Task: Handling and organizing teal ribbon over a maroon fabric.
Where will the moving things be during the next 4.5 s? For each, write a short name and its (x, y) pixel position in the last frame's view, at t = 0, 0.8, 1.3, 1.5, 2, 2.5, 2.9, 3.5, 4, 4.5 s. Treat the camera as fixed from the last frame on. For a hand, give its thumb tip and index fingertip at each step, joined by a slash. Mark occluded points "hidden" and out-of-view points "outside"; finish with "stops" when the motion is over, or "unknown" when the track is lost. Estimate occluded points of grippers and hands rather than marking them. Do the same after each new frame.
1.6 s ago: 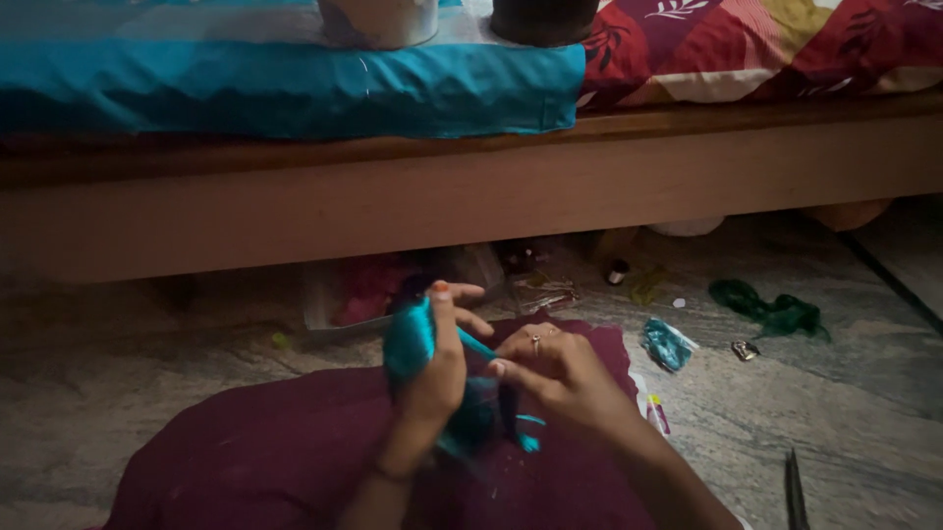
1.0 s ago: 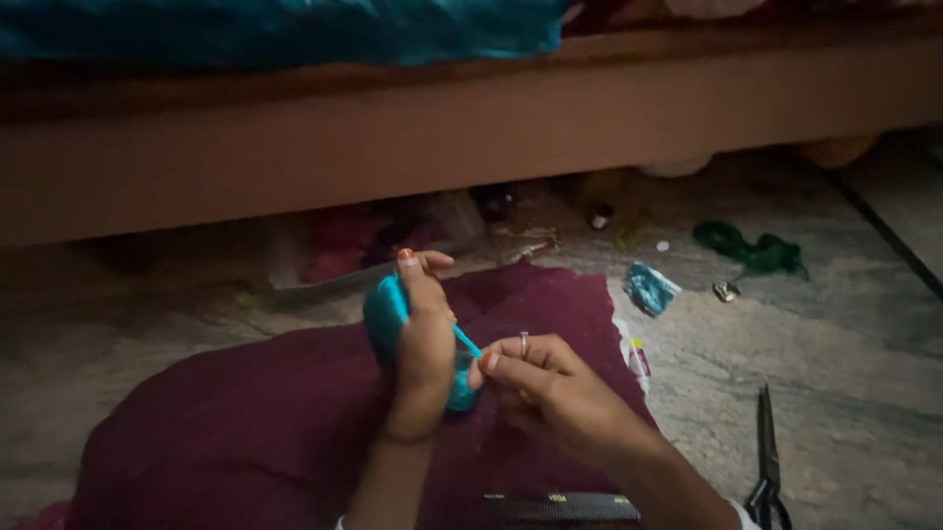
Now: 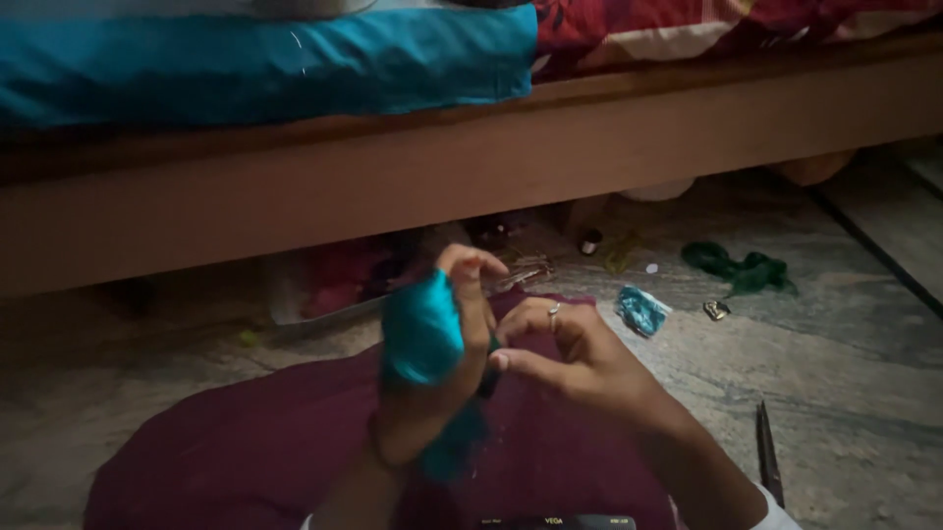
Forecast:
thick teal silk thread bundle: (421, 331) (378, 303) (364, 305) (363, 304) (363, 317) (401, 334) (357, 333) (313, 334) (306, 326) (320, 329)
thin teal silk thread strand: (486, 344) (476, 317) (472, 316) (470, 339) (479, 433) (457, 387) (444, 362) (449, 385) (434, 370) (419, 354)
left hand: (478, 258)/(496, 275) (426, 233)/(481, 256) (403, 230)/(461, 234) (402, 234)/(465, 244) (421, 251)/(473, 271) (467, 281)/(492, 229) (400, 270)/(412, 221) (323, 268)/(361, 285) (315, 256)/(359, 273) (331, 269)/(369, 270)
right hand: (500, 368)/(496, 355) (503, 335)/(484, 328) (494, 336)/(488, 344) (510, 364)/(493, 381) (609, 483)/(593, 469) (466, 356)/(454, 310) (460, 376)/(443, 378) (527, 442)/(511, 453) (595, 468)/(586, 472) (445, 379)/(427, 382)

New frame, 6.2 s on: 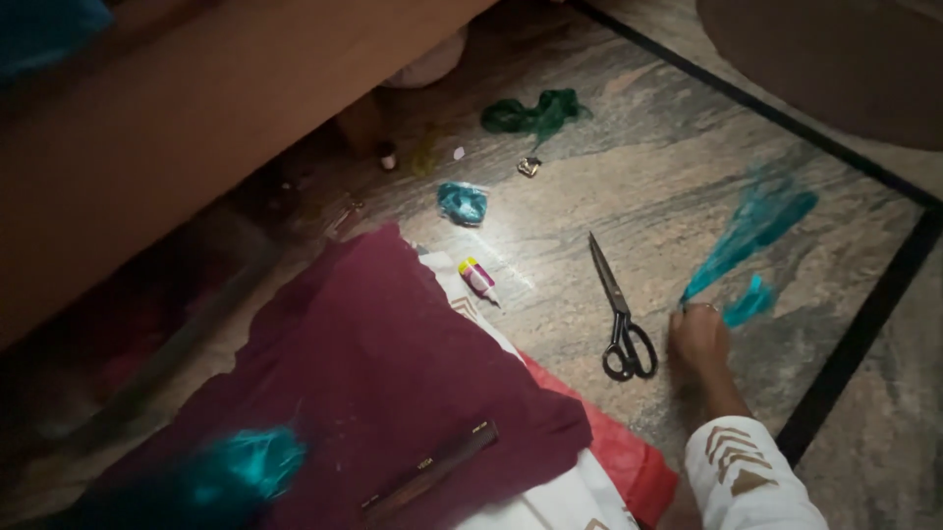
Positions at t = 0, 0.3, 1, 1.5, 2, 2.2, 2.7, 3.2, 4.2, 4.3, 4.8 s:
thick teal silk thread bundle: hidden (176, 480) (127, 522) (123, 442) (110, 402) (156, 419) outside outside outside outside outside
thin teal silk thread strand: (715, 268) (683, 288) (683, 288) hidden hidden hidden hidden hidden hidden hidden hidden
right hand: (673, 311)/(683, 318) (580, 294)/(580, 294) (195, 528)/outside (128, 376)/(167, 410) (109, 356)/(151, 388) (176, 412)/(211, 438) (253, 499)/(231, 462) outside outside outside outside

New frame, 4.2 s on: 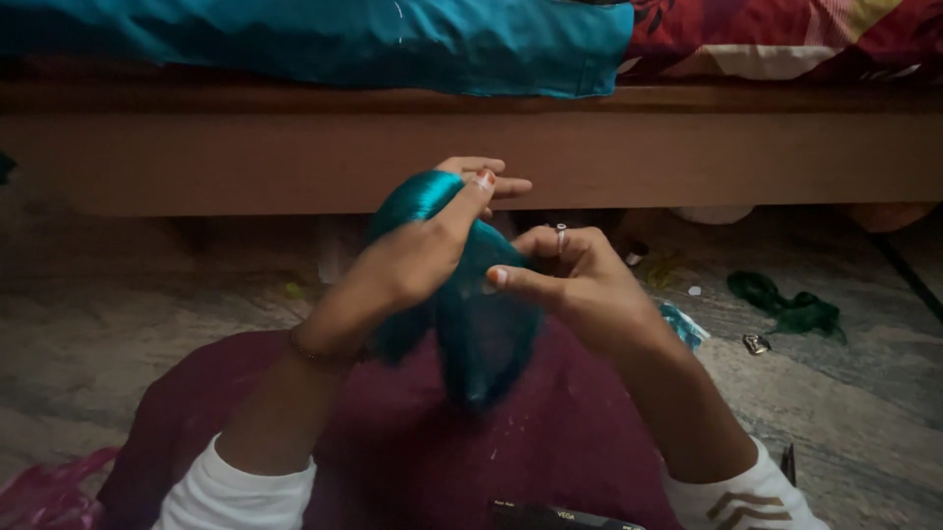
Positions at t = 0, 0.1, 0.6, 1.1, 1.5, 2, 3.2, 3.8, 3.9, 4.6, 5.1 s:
thick teal silk thread bundle: (420, 206) (418, 204) (415, 207) (411, 210) (433, 220) (434, 230) (426, 234) (412, 235) (407, 233) (404, 228) (399, 223)
thin teal silk thread strand: hidden hidden hidden (488, 244) (506, 258) (512, 258) (496, 259) (495, 257) (493, 258) (490, 257) (483, 257)
left hand: (483, 178)/(524, 190) (480, 176)/(517, 183) (473, 182)/(504, 176) (467, 182)/(508, 211) (488, 199)/(531, 214) (486, 187)/(508, 191) (481, 197)/(494, 188) (456, 189)/(481, 182) (451, 187)/(479, 185) (451, 179)/(477, 176) (445, 177)/(476, 181)
right hand: (494, 279)/(491, 276) (505, 269)/(497, 264) (496, 270)/(490, 265) (500, 275)/(485, 284) (522, 283)/(503, 276) (526, 282)/(511, 273) (496, 284)/(488, 285) (511, 285)/(509, 283) (514, 290)/(511, 289) (505, 288)/(494, 279) (499, 279)/(485, 275)

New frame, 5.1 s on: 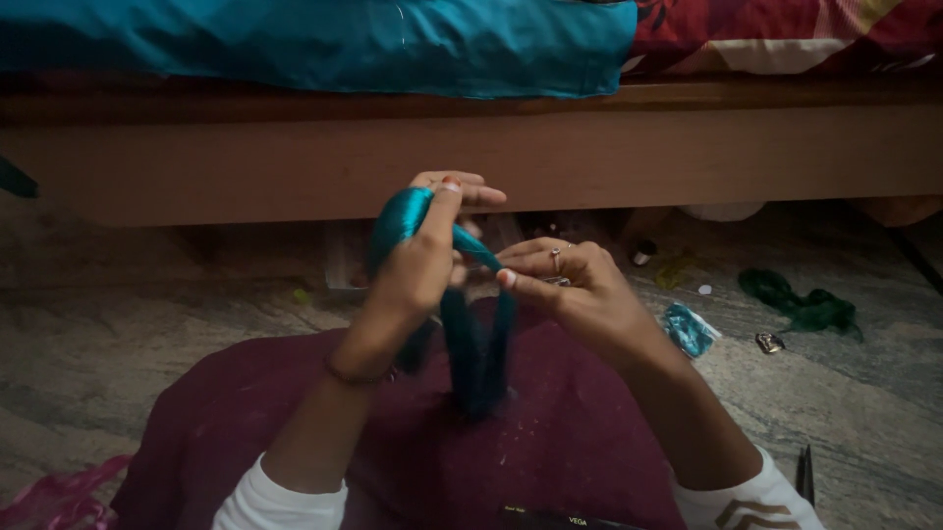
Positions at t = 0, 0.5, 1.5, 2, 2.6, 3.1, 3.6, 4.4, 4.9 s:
thick teal silk thread bundle: (399, 225) (400, 226) (396, 228) (365, 250) (393, 284) (349, 269) (304, 273) (342, 299) (348, 304)
thin teal silk thread strand: (486, 258) (490, 253) (482, 258) hidden hidden (462, 311) (469, 348) (464, 329) (525, 356)
left hand: (445, 178)/(477, 180) (451, 178)/(472, 183) (446, 185)/(479, 195) (440, 192)/(497, 235) (476, 262)/(492, 238) (382, 202)/(410, 198) (309, 195)/(350, 199) (352, 227)/(385, 231) (352, 233)/(384, 244)
right hand: (502, 280)/(488, 275) (508, 280)/(494, 274) (497, 283)/(488, 275) (545, 468)/(502, 441) (571, 352)/(559, 348) (501, 346)/(483, 355) (556, 411)/(554, 415) (536, 368)/(525, 371) (646, 406)/(640, 413)

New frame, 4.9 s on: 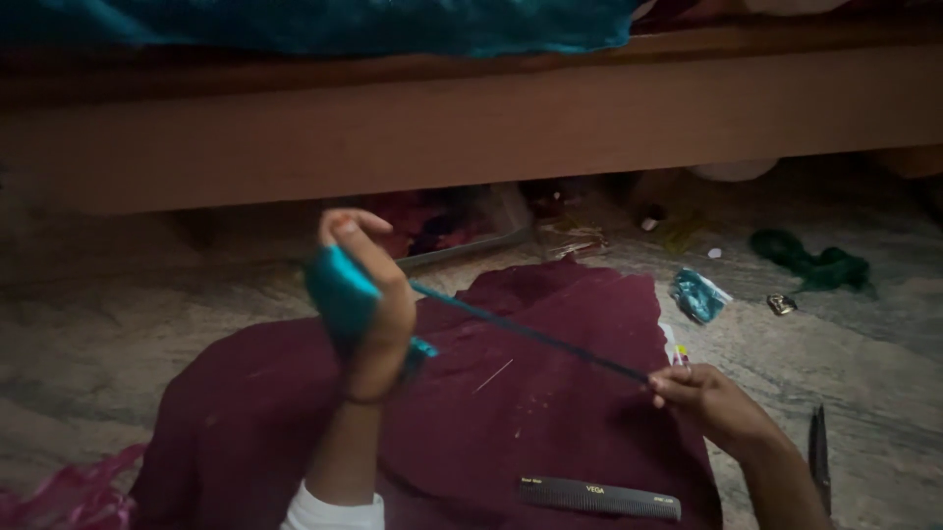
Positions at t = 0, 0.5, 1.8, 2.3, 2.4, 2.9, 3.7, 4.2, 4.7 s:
thick teal silk thread bundle: (342, 294) (453, 307) hidden hidden hidden (464, 411) (391, 290) (390, 254) (378, 239)
thin teal silk thread strand: (530, 336) (531, 358) (930, 404) outside outside (912, 457) stops
left hand: (342, 216)/(379, 227) (493, 248)/(499, 257) unknown
right hand: (657, 386)/(651, 393) (516, 325)/(497, 304) outside outside outside (838, 434)/(864, 439) (488, 318)/(487, 305) (493, 312)/(481, 296) (486, 275)/(466, 260)

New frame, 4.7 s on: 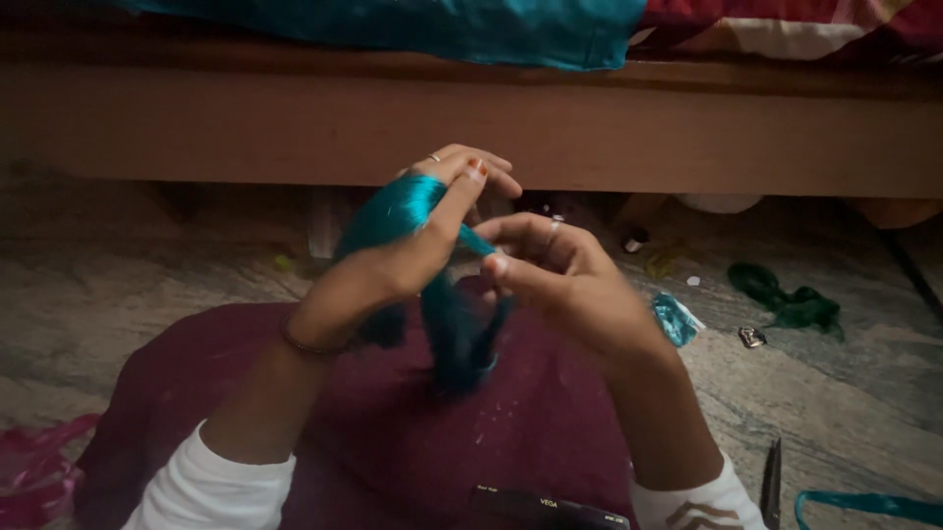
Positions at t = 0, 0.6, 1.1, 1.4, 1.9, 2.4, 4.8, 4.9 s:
thick teal silk thread bundle: (395, 213) (376, 214) (302, 193) (305, 235) (319, 249) (370, 290) (495, 325) (486, 291)
thin teal silk thread strand: (480, 246) (476, 231) (460, 339) (363, 311) (444, 294) (534, 347) (876, 353) (855, 354)
left hand: (477, 165)/(507, 192) (440, 158)/(478, 186) (385, 119)/(426, 152) (396, 176)/(413, 195) (383, 183)/(406, 184) (386, 210)/(406, 204) (406, 182)/(445, 210) (425, 182)/(462, 206)
right hand: (495, 257)/(477, 242) (510, 260)/(493, 270) (563, 499)/(530, 497) (547, 399)/(551, 400) (504, 343)/(491, 345) (640, 373)/(639, 368) (775, 354)/(793, 361) (748, 296)/(765, 291)

